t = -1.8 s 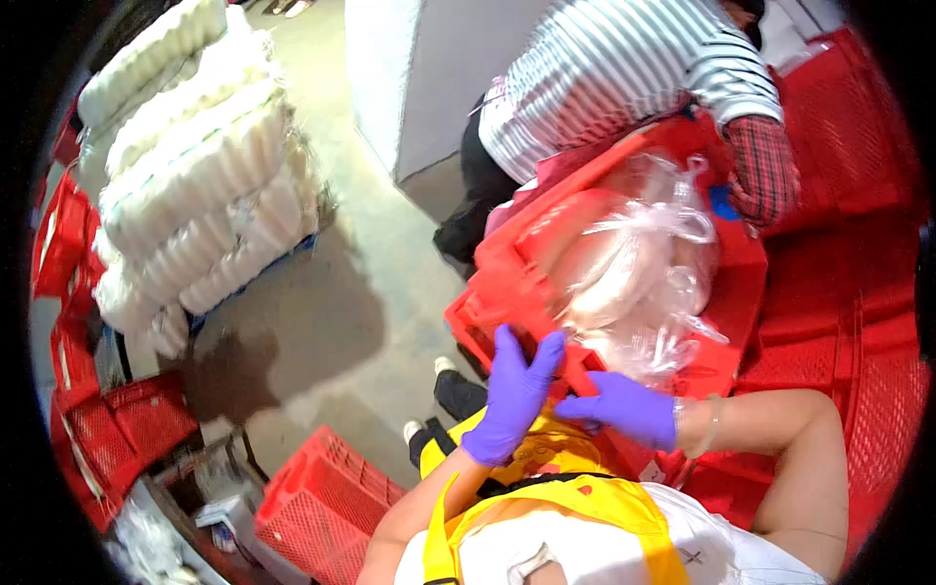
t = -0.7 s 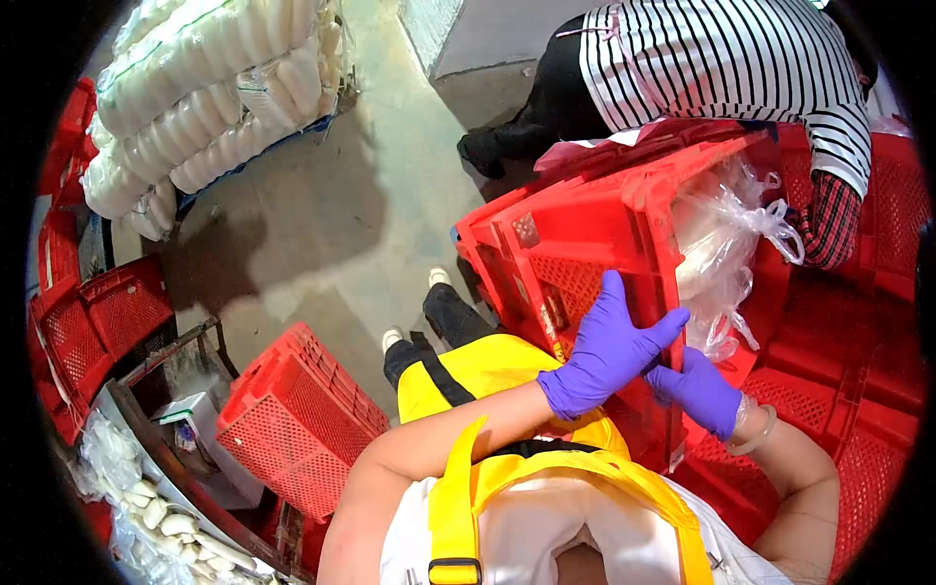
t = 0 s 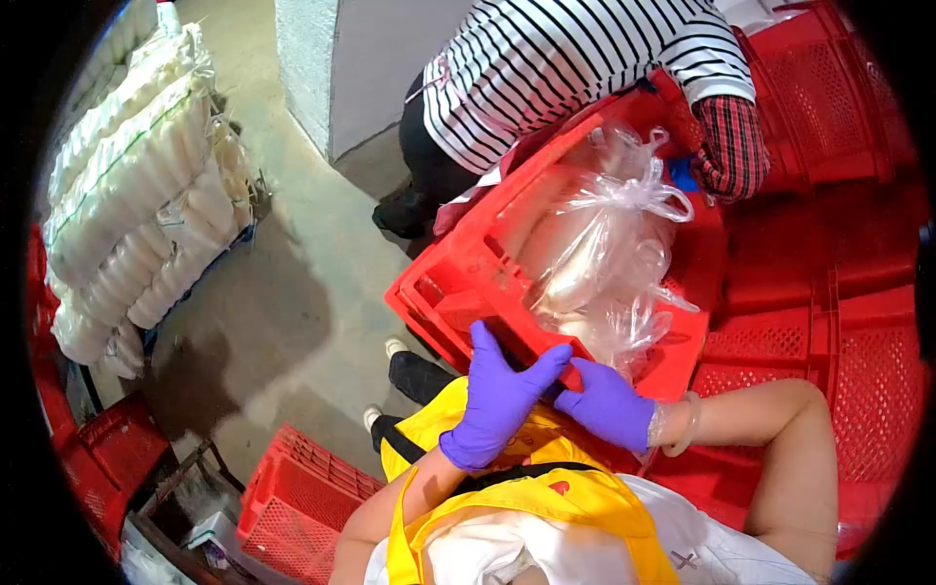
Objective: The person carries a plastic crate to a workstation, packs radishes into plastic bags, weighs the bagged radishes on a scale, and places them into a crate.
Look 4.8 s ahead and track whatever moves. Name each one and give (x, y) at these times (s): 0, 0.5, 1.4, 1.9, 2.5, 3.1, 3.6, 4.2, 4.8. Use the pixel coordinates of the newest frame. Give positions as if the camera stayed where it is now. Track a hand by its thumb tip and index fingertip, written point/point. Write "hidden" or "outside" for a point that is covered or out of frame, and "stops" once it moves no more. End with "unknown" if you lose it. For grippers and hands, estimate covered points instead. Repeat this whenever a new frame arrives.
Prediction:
red crate filled with bagged radishes: (578, 263) (568, 277) (550, 290) (551, 287) (571, 279) (573, 277) (572, 277) (556, 269) (558, 291)
left hand: (565, 351)/(507, 322) (575, 345)/(495, 317) (578, 338)/(500, 315) (454, 347)/(460, 352) (461, 356)/(469, 343) (452, 354)/(453, 349) (448, 342)/(449, 333) (455, 371)/(456, 358) (578, 404)/(582, 406)
right hand: (544, 395)/(550, 376) (557, 393)/(553, 375) (564, 382)/(559, 375) (551, 373)/(559, 371) (555, 374)/(572, 359) (549, 377)/(564, 362) (546, 378)/(566, 362) (498, 381)/(508, 367) (562, 411)/(556, 388)

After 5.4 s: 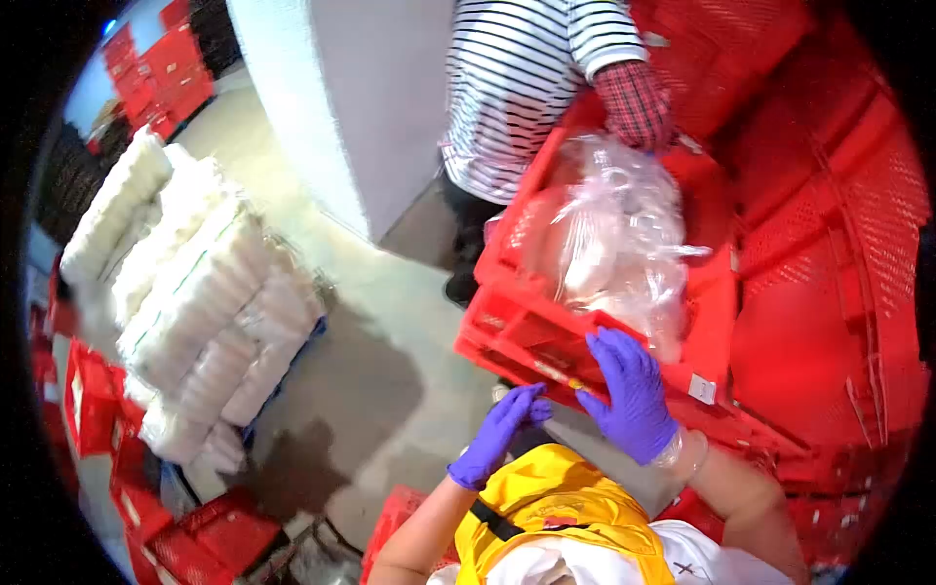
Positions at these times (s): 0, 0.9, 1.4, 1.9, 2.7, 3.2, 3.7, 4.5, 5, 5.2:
red crate filled with bagged radishes: (607, 263) (613, 295) stops
empty red plastic crate: hidden hidden (807, 451) (807, 451) (812, 454) (823, 495) outside outside outside outside
left hand: (527, 398)/(545, 391) outside outside (740, 551)/(737, 548) (803, 486)/(810, 478) (860, 519)/(862, 509) unknown
right hand: (585, 395)/(595, 339) (563, 524)/(547, 512) (589, 561)/(572, 554) outside outside outside outside outside outside outside

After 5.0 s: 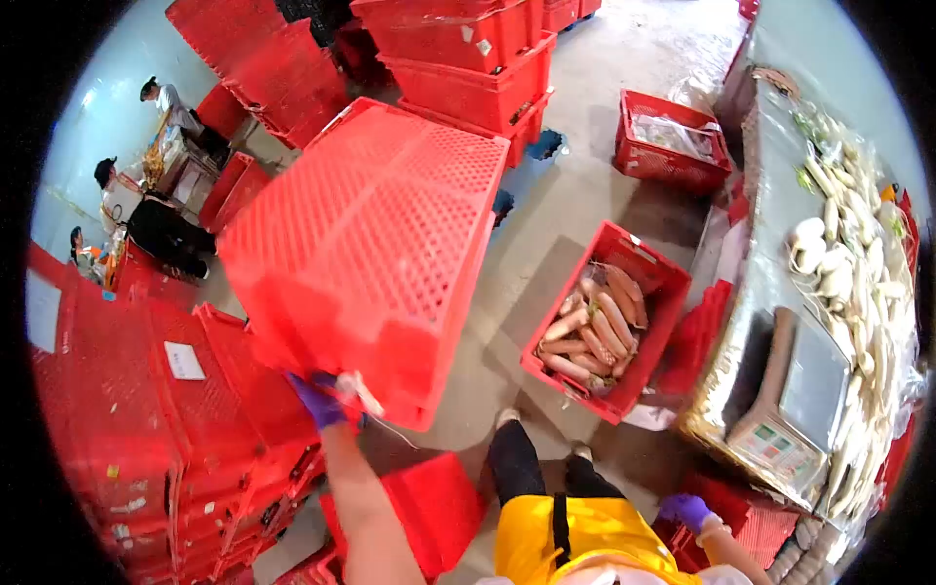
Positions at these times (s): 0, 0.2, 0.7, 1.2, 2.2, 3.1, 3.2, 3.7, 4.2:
empty red plastic crate: (366, 256) (404, 304) (351, 294) (372, 316) outside outside outside (741, 581) (735, 569)
left hand: (292, 368)/(314, 362) (366, 395)/(378, 383) (364, 397)/(372, 385) (276, 262)/(267, 240) outside outside outside outside outside
right hand: (665, 512)/(659, 509) (640, 503)/(634, 504) (618, 494)/(609, 497) (623, 568)/(613, 564) outside outside outside outside (748, 577)/(746, 575)

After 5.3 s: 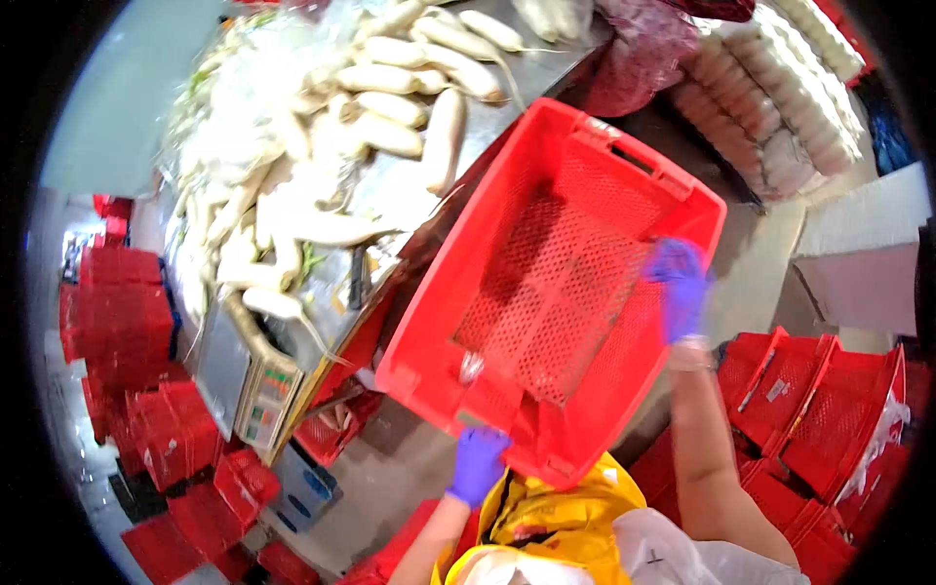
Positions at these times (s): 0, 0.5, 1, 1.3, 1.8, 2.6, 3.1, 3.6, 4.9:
empty red plastic crate: (553, 292) (542, 273) (551, 235) stops
black-handled knife: (357, 275) (357, 275) (336, 301) (324, 317) (320, 281) stops
clear plastic bag of radishes: hidden hidden (228, 146) (228, 146) (228, 146) (229, 142) (147, 194) (140, 370) (175, 414)
left hand: (500, 459)/(508, 445) (456, 414)/(470, 397) (342, 442)/(330, 416) (282, 426)/(276, 406) (223, 380)/(222, 360) (221, 109)/(208, 100) (103, 198)/(108, 197) (96, 389)/(100, 374) (151, 469)/(147, 462)
right hand: (668, 256)/(667, 245) (647, 373)/(668, 346) (336, 300)/(348, 249) (318, 350)/(335, 310) (257, 255)/(261, 246) (227, 139)/(232, 137) (160, 150)/(161, 156) (137, 303)/(136, 303) (194, 394)/(194, 385)

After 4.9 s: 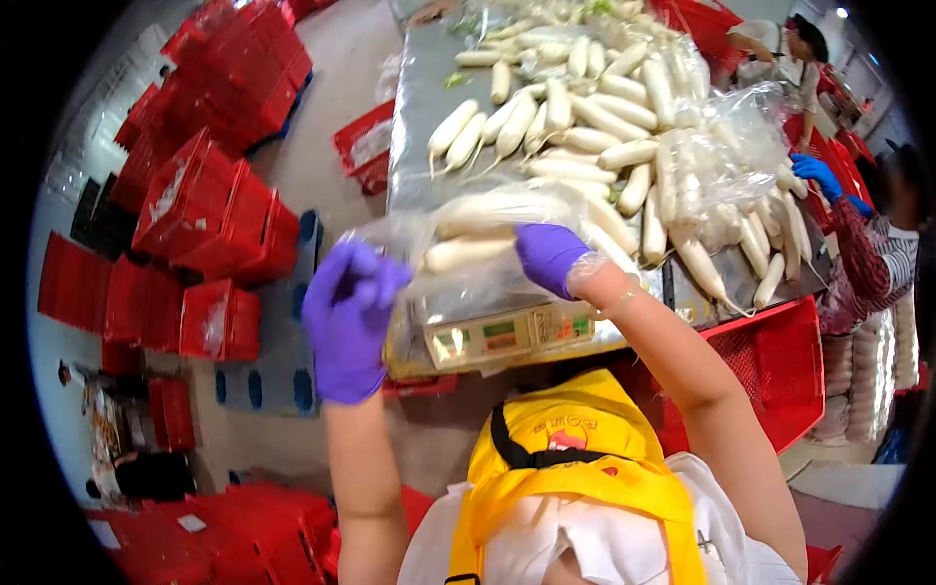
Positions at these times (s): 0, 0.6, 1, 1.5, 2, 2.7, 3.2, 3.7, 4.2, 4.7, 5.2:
clear plastic bag of radishes: (468, 241) (486, 221) (517, 213) (539, 219) (574, 206) (596, 213) (602, 208) (609, 202) (615, 196) (603, 193) (562, 229)
large white radish: (475, 215) (480, 211) (518, 224) (587, 165) (646, 148) (628, 131) stops
pair of white radishes: hidden hidden hidden hidden hidden (772, 205) (772, 205) (787, 201) (804, 196) (844, 104) (433, 244)
left hand: (361, 271)/(370, 253) (358, 236)/(397, 190) (395, 165)/(432, 149) (459, 157)/(476, 148) (502, 182)/(505, 189) (530, 119)/(534, 140) unknown
right hand: (525, 253)/(517, 242) (512, 227)/(511, 197) (548, 257)/(534, 207) (611, 184)/(575, 154) (648, 132)/(645, 143) (772, 187)/(786, 178) unknown

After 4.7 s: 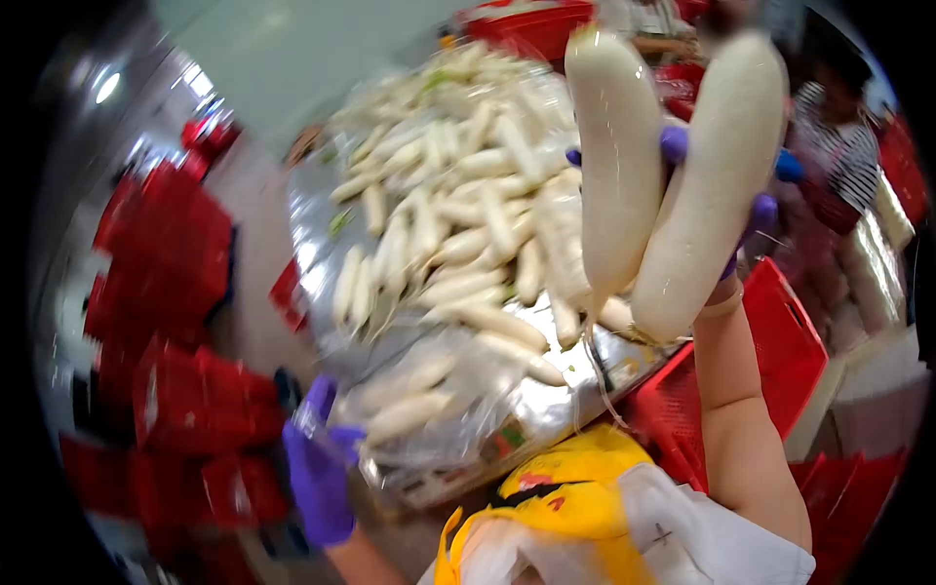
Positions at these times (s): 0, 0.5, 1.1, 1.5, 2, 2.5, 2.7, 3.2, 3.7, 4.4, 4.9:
clear plastic bag of radishes: (424, 402) (391, 463) (322, 468) (357, 457) (360, 485) (356, 518) (389, 470) (341, 468) (291, 450) (333, 411) (312, 443)
pair of white radishes: (665, 175) (318, 496) (353, 423) (386, 450) (395, 463) (395, 463) (395, 463) (361, 469) (330, 455) (348, 436) (401, 442)
left hand: (291, 425)/(318, 392) (238, 509)/(259, 462) (226, 471)/(264, 444) (253, 475)/(297, 457) (298, 505)/(323, 490) (329, 544)/(304, 522) (366, 515)/(347, 506) (231, 421)/(242, 399) (243, 455)/(254, 405) (315, 476)/(289, 422) (304, 480)/(283, 438)
right hand: (747, 217)/(644, 150) (383, 514)/(325, 492) (390, 440)/(373, 413) (442, 437)/(389, 425) (449, 461)/(416, 455) (485, 473)/(474, 444) (487, 434)/(506, 395) (390, 316)/(361, 341) (344, 376)/(333, 366) (378, 471)/(349, 458) (428, 447)/(403, 417)

